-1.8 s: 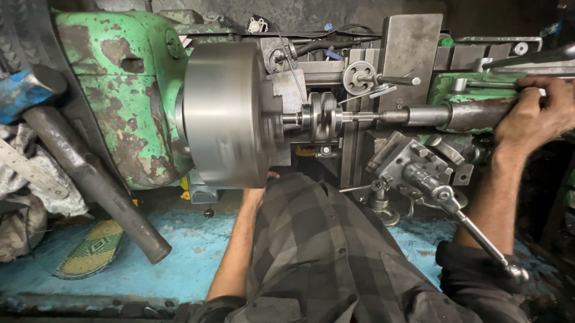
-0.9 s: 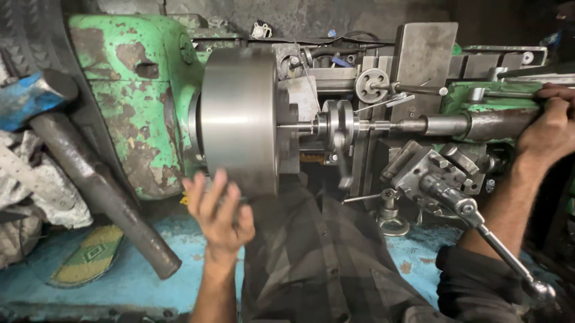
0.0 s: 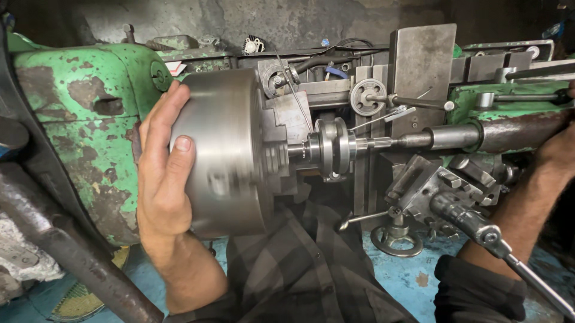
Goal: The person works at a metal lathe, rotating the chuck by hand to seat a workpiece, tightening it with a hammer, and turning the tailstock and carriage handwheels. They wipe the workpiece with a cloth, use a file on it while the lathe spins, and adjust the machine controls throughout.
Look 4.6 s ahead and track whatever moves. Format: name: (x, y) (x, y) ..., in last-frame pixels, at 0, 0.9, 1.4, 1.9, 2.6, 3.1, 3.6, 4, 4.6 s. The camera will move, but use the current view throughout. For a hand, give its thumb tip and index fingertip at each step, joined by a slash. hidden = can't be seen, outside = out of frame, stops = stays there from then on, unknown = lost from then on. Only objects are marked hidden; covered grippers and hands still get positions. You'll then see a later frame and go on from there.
hammer with blue head: (40, 220) (40, 220) (40, 220) (40, 220) (40, 220) (40, 220) (40, 220) (40, 220) (225, 267)
steel lathe chuck: (223, 154) (219, 153) (218, 153) (217, 153) (226, 138) (240, 123) (224, 187) stops
left hand: (186, 140)/(182, 92) (179, 139)/(172, 91) (170, 161)/(163, 132) (200, 193)/(134, 195) (234, 213)/(218, 215) (247, 187)/(236, 180) (280, 189)/(274, 183) (51, 214)/(67, 214) (35, 160)/(20, 152)
right hand: outside/(560, 102) outside/(555, 103) outside/(556, 102) outside/(564, 102) (566, 104)/(555, 96) (552, 69)/outside outside (167, 219)/(163, 204) (300, 295)/(285, 241)

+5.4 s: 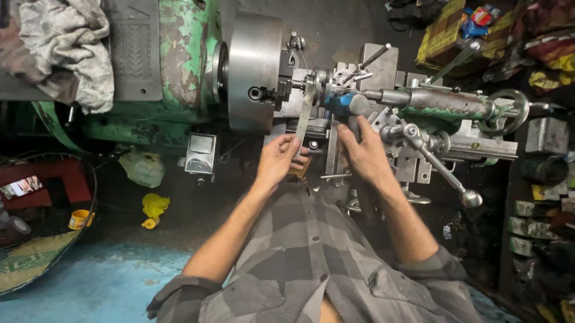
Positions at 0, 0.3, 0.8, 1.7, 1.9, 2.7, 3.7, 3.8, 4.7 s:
hammer with blue head: (352, 121) (483, 148) (350, 108) (155, 61) (141, 62) stops
flat metal file strip: (305, 115) (308, 112) (309, 106) (76, 22) (92, 35) stops
tailstock handwheel: (506, 112) (506, 112) (506, 112) (506, 112) (506, 112) (503, 119) (503, 124) stops
left hand: (297, 141)/(300, 141) (301, 138)/(303, 136) (304, 136)/(307, 133) (84, 48)/(76, 40) (55, 94)/(51, 85) (197, 161)/(180, 154) (188, 165)/(171, 155) (187, 165)/(170, 155) (205, 178)/(177, 155)
right hand: (341, 129)/(342, 129) (482, 193)/(440, 129) (338, 93)/(341, 100) (156, 74)/(157, 30) (293, 118)/(290, 88) (520, 121)/(520, 119) (463, 110)/(464, 101) (463, 114)/(463, 103) (463, 117)/(458, 109)

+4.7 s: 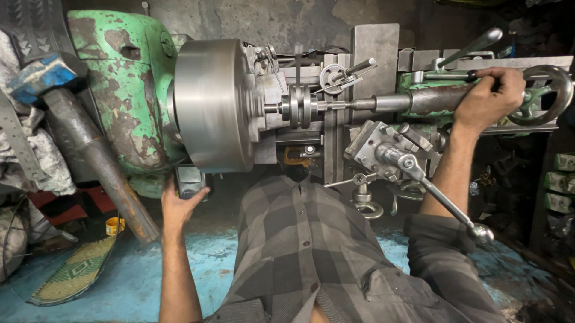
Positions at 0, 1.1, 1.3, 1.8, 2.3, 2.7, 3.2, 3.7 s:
left hand: (208, 189)/(177, 170) (213, 189)/(181, 181) (214, 190)/(182, 182) (253, 190)/(244, 181) (261, 160)/(261, 158) (260, 160)/(261, 160) (276, 197)/(266, 183) (280, 199)/(272, 200)
right hand: (490, 86)/(482, 77) (499, 99)/(493, 92) (502, 100)/(493, 93) (501, 98)/(492, 95) (499, 103)/(489, 100) (500, 104)/(491, 100) stops

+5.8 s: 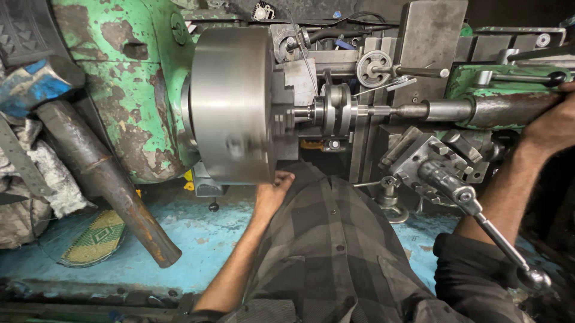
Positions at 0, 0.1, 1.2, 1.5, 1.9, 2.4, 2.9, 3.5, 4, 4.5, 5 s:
hammer with blue head: (90, 154) (90, 154) (90, 154) (90, 154) (90, 154) (90, 154) (108, 151) outside (395, 117) (524, 141) (330, 169)
flat metal file strip: (20, 157) (20, 157) (20, 157) (20, 157) (20, 157) (20, 157) (20, 157) outside (329, 120) (330, 117) (247, 183)
steel lathe chuck: (233, 106) (233, 106) (233, 106) (233, 104) (234, 99) (247, 104) (239, 113) stops
left hand: (292, 176)/(289, 176) (292, 176)/(288, 177) (251, 172)/(245, 163) (240, 169)/(247, 159) (230, 162)/(228, 150) (252, 138)/(243, 125) (23, 125)/(22, 136) (60, 217)/(57, 210) (327, 145)/(334, 146) (329, 140)/(336, 143) (255, 176)/(263, 175)

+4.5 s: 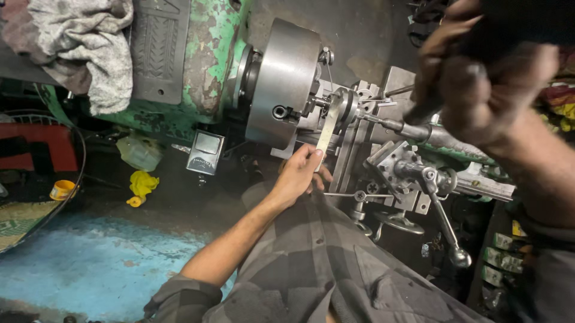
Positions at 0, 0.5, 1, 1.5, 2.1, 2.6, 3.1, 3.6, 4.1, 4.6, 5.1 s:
hammer with blue head: (485, 49) (373, 89) (175, 26) (150, 52) stops
flat metal file strip: (328, 128) (274, 134) (94, 18) (120, 24) stops
tailstock handwheel: (523, 161) (523, 161) (523, 161) (523, 161) (504, 168) (511, 163) stops
left hand: (319, 152)/(323, 158) (265, 149)/(269, 154) (90, 25)/(85, 6) (167, 153)/(144, 143) (194, 161)/(177, 153) (189, 161)/(175, 147) (184, 159)/(175, 151) (185, 161)/(174, 152) (197, 172)/(175, 151) (207, 172)/(179, 150) (206, 169)/(179, 145)
right hand: (436, 61)/(434, 38) (358, 95)/(352, 36) (157, 29)/outside (547, 108)/(545, 97) (508, 175)/(515, 168) (493, 155)/(500, 153) (468, 162)/(469, 155) (469, 161)/(463, 157) (468, 162)/(460, 157) (467, 157)/(460, 153) (468, 154)/(460, 150)

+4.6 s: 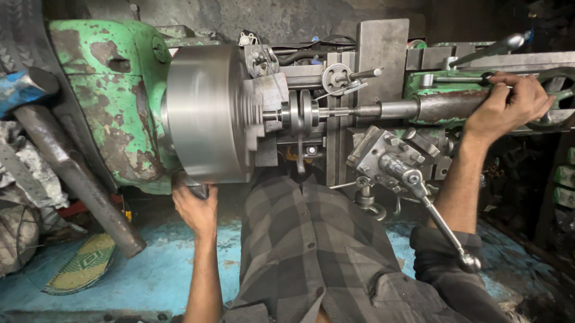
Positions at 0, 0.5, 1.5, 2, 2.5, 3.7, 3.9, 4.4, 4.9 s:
small steel crankshaft with connecting rod: (300, 113) (300, 113) (300, 113) (300, 113) (300, 113) (300, 113) (300, 113) (300, 113) (290, 85)
left hand: (213, 185)/(179, 175) (210, 183)/(176, 172) (208, 182)/(176, 171) (206, 189)/(178, 171) (207, 192)/(180, 175) (218, 174)/(190, 159) (214, 170)/(183, 161) (283, 147)/(283, 130) (292, 80)/(293, 83)
right hand: (502, 87)/(492, 85) (504, 81)/(491, 79) (505, 80)/(492, 78) (506, 91)/(502, 86) (512, 96)/(504, 90) (500, 68)/(495, 64) (517, 72)/(531, 53) (329, 188)/(325, 156) (268, 61)/(278, 43)

